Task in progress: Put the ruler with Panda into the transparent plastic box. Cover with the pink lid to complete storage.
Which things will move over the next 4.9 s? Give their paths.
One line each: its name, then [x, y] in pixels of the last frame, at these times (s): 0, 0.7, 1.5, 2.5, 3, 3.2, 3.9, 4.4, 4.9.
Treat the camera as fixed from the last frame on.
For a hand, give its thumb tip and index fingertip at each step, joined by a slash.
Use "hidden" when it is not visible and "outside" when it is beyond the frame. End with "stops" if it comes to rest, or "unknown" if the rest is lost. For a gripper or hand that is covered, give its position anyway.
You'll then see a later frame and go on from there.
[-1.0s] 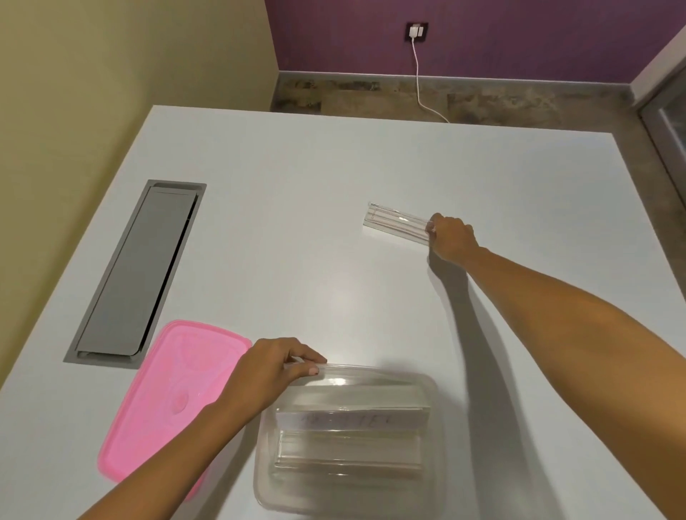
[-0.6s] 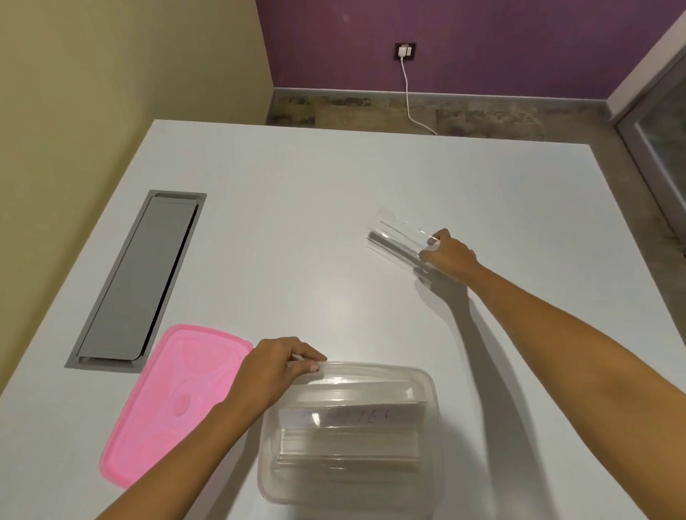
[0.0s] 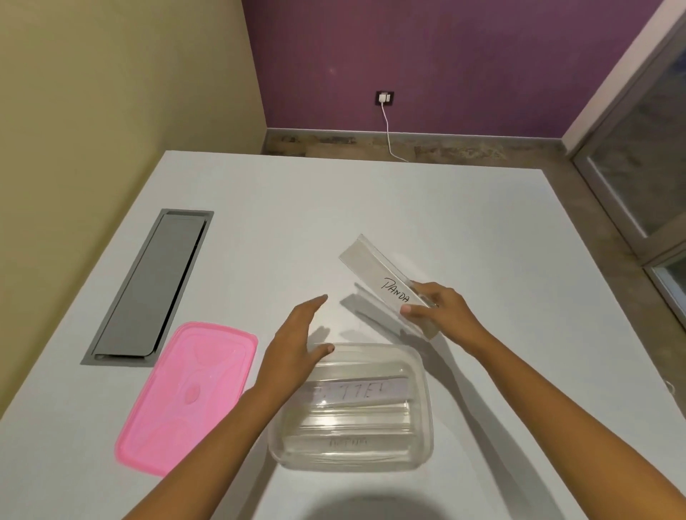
clear ruler labeled Panda: [389, 287] [350, 401] [339, 437] [336, 445] [330, 452] [330, 452] [330, 452] [330, 452] hidden
pink plastic lid: [192, 395] [192, 395] [192, 395] [192, 395] [192, 395] [190, 392] [233, 327] [324, 350] [352, 390]
left hand: [334, 345]/[323, 294] [289, 385]/[299, 352] [277, 401]/[278, 359] [255, 404]/[259, 383] [217, 469]/[211, 461] [203, 483]/[196, 475] [103, 367]/[121, 334] [200, 316]/[227, 312] [284, 335]/[294, 342]
right hand: [401, 309]/[404, 286] [377, 418]/[369, 381] [370, 448]/[359, 403] [350, 441]/[355, 403] [320, 447]/[313, 438] [324, 442]/[315, 435] [356, 370]/[358, 342] [410, 385]/[401, 396] [434, 428]/[441, 467]

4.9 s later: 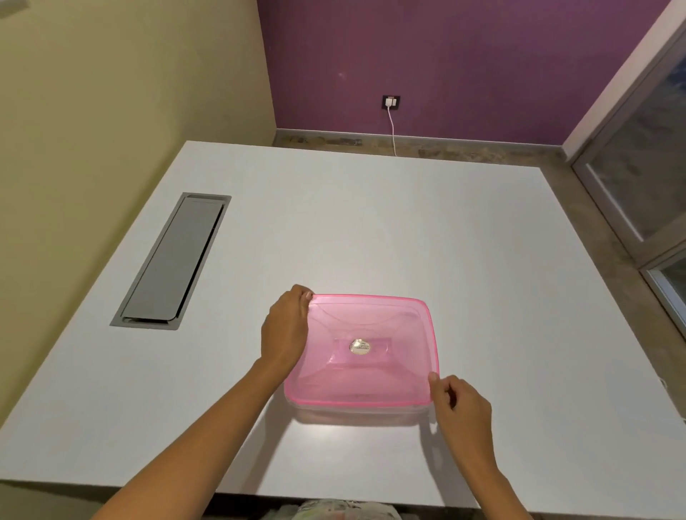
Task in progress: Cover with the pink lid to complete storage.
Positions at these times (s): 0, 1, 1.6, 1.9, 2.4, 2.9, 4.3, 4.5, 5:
left hand: [301, 293]/[310, 301] [315, 311]/[309, 309] [315, 311]/[310, 311] [314, 307]/[311, 313] [313, 301]/[306, 312] [314, 297]/[308, 312] [284, 336]/[288, 351] [277, 338]/[287, 354] [273, 346]/[286, 359]
right hand: [433, 377]/[439, 410] [434, 389]/[433, 401] [417, 302]/[415, 314] [421, 304]/[413, 315] [421, 314]/[411, 312] [415, 294]/[410, 314] [418, 299]/[412, 316] stops

